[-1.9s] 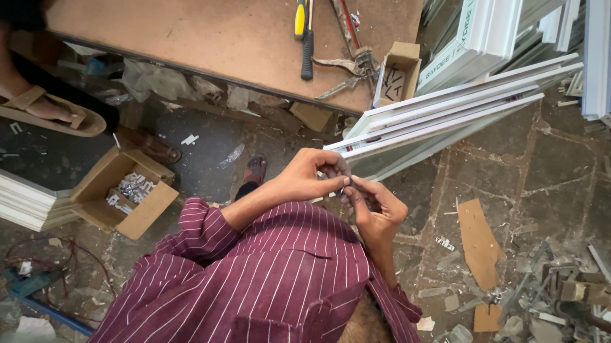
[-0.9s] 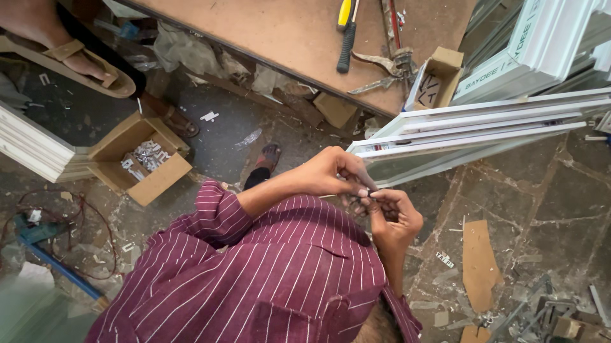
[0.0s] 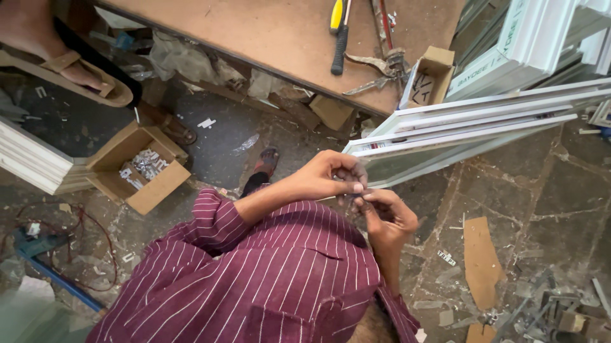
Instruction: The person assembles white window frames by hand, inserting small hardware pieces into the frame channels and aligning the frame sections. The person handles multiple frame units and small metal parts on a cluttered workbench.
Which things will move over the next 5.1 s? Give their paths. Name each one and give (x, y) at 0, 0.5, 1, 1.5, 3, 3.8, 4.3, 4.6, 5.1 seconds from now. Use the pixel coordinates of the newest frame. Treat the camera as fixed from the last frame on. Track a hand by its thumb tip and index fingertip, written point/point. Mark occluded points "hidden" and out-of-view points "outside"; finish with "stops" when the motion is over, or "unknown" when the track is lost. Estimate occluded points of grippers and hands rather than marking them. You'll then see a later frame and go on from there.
small black screw: (361, 194) (365, 198) (374, 197) (364, 190) (364, 166) (362, 166) (357, 171) stops
left hand: (361, 189)/(362, 188) (362, 194)/(366, 188) (366, 197)/(373, 190) (359, 192)/(361, 187) (360, 167)/(362, 160) (357, 166)/(355, 161) (353, 170)/(351, 166) stops
right hand: (363, 198)/(369, 194) (363, 200)/(372, 196) (367, 199)/(378, 196) (360, 193)/(370, 189) (360, 172)/(368, 166) (358, 171)/(367, 165) (355, 176)/(364, 169) (353, 175)/(362, 167) (352, 176)/(358, 164)

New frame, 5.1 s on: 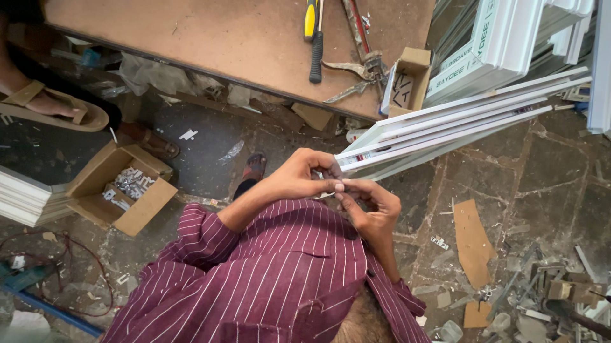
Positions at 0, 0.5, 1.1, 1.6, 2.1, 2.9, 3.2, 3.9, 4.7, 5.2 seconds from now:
right hand: (340, 193)/(345, 181) (341, 195)/(346, 187) (345, 194)/(351, 190) (343, 198)/(348, 194) (347, 197)/(353, 192) (351, 196)/(356, 192) stops

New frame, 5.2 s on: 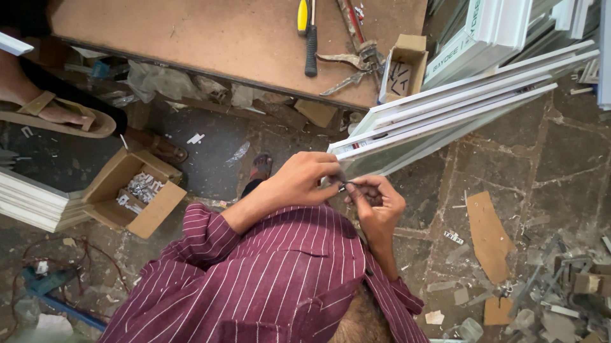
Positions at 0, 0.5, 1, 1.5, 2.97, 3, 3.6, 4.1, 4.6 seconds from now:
small black screw: (348, 183) (353, 182) (352, 182) (353, 182) (355, 181) (355, 181) (349, 182) (391, 157) (404, 112)
small metal hardware piece: (342, 189) (346, 187) (345, 186) (346, 186) (347, 187) (347, 187) (340, 181) (342, 165) (332, 171)
left hand: (337, 188)/(337, 179) (341, 189)/(340, 179) (340, 185)/(343, 178) (339, 185)/(344, 178) (344, 185)/(345, 177) (344, 186)/(345, 177) (340, 187)/(331, 174) (335, 169)/(340, 163) (325, 172)/(327, 169)
right hand: (351, 185)/(355, 181) (355, 184)/(360, 180) (356, 184)/(361, 180) (355, 186)/(360, 182) (358, 184)/(360, 180) (358, 184)/(360, 180) (351, 185)/(353, 182) (389, 157)/(393, 154) (409, 116)/(412, 112)

